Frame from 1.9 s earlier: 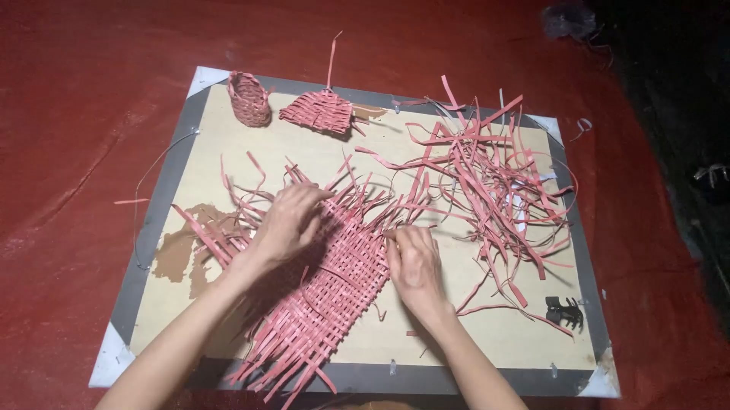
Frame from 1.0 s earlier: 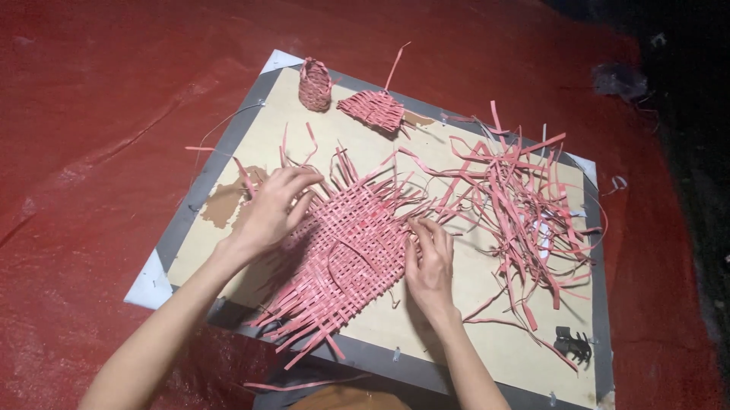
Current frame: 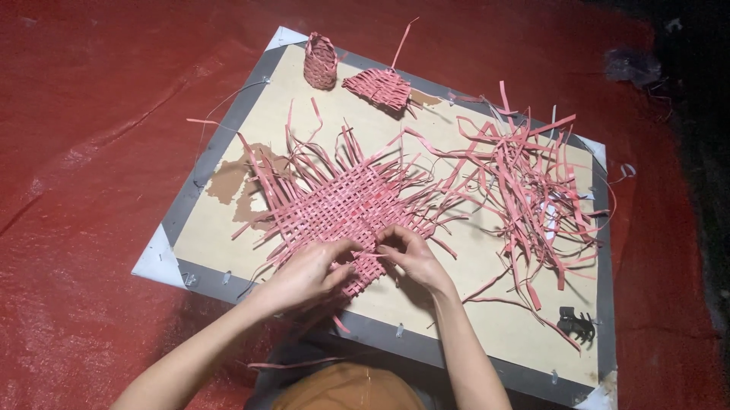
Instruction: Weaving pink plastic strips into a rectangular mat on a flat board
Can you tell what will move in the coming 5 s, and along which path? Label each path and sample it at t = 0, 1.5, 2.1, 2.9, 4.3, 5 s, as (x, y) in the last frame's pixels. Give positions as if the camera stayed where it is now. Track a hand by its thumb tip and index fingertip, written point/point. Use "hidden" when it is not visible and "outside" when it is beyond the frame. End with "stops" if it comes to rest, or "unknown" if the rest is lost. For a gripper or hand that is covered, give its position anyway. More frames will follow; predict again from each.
pink woven rectangular mat: (342, 222) (334, 244) (323, 239) (336, 230) (337, 227) (338, 220)
left hand: (352, 269)/(361, 254) (295, 298)/(297, 282) (301, 264)/(271, 239) (317, 251)/(268, 230) (317, 246)/(281, 223) (318, 302)/(316, 282)
right hand: (373, 252)/(373, 241) (366, 301)/(356, 300) (307, 206)/(296, 183) (302, 213)/(284, 192) (365, 155)/(353, 141) (418, 249)/(408, 238)

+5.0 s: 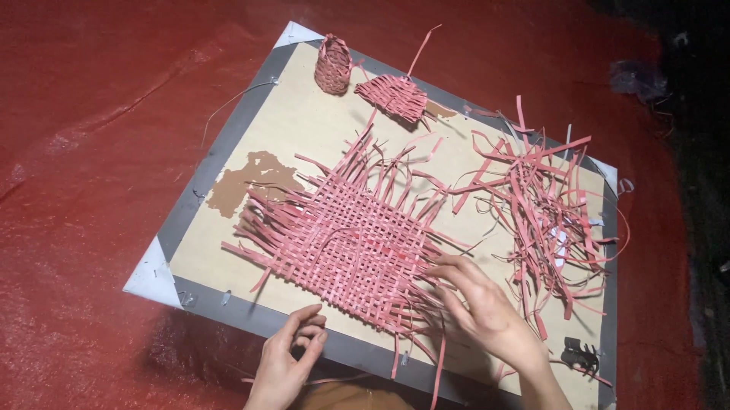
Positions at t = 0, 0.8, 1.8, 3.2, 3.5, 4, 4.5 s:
pink woven rectangular mat: (351, 251) (350, 244) (397, 197) (363, 219) (362, 221) (362, 216) (362, 211)
left hand: (323, 332)/(321, 308) (310, 256)/(292, 231) (308, 149)/(314, 128) (352, 206)/(341, 176) (350, 204)/(341, 175) (357, 178)/(354, 159) (358, 179)/(362, 159)
right hand: (438, 290)/(426, 275) (412, 232)/(407, 210) (492, 222)/(494, 197) (372, 206)/(390, 176) (372, 207)/(390, 177) (377, 179)/(378, 160) (377, 177)/(372, 161)

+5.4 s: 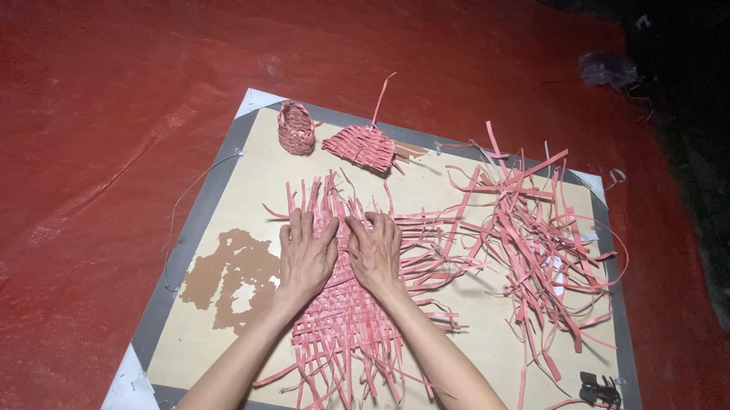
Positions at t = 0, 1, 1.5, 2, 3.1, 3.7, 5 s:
left hand: (334, 240)/(335, 221) (273, 231)/(293, 212) (317, 245)/(315, 228) (316, 248)/(315, 228) (315, 249)/(312, 221) (315, 248)/(313, 216) (318, 248)/(320, 224)
right hand: (356, 235)/(349, 222) (412, 212)/(394, 198) (360, 241)/(354, 233) (357, 247)/(349, 229) (358, 243)/(349, 221) stops

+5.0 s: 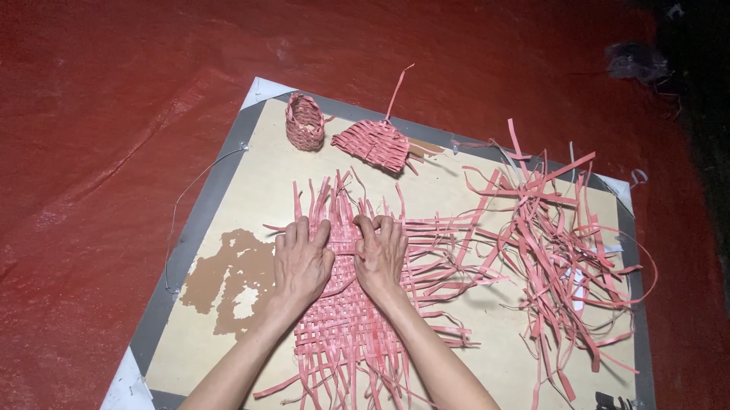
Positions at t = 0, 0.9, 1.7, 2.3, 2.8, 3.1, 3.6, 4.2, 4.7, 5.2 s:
right hand: (367, 246)/(357, 226) (393, 216)/(382, 212) (387, 227)/(385, 223) (406, 215)/(398, 212) (397, 225)/(393, 218) (395, 211)/(392, 207) (381, 212)/(381, 207) (390, 216)/(388, 206) (366, 210)/(375, 216) (374, 215)/(372, 209)

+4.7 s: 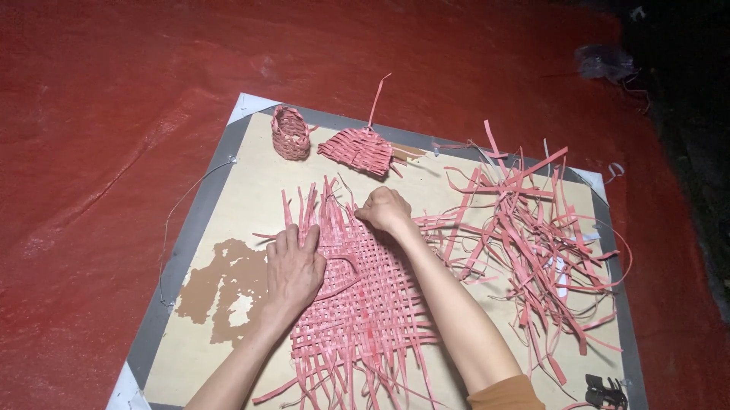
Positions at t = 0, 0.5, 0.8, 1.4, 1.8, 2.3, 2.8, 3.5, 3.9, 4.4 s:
left hand: (315, 256)/(316, 231) (316, 254)/(317, 229) (316, 255)/(317, 228) (314, 254)/(317, 231) (363, 231)/(363, 231) (368, 232)/(368, 228) (362, 232)/(363, 227) (360, 231)/(365, 228) (358, 231)/(364, 220) (363, 220)/(365, 217)
right hand: (356, 213)/(365, 218) (365, 216)/(362, 210) (370, 230)/(365, 227) (378, 236)/(369, 240) (377, 239)/(367, 241) (388, 253)/(380, 238) (388, 259)/(380, 240) stops

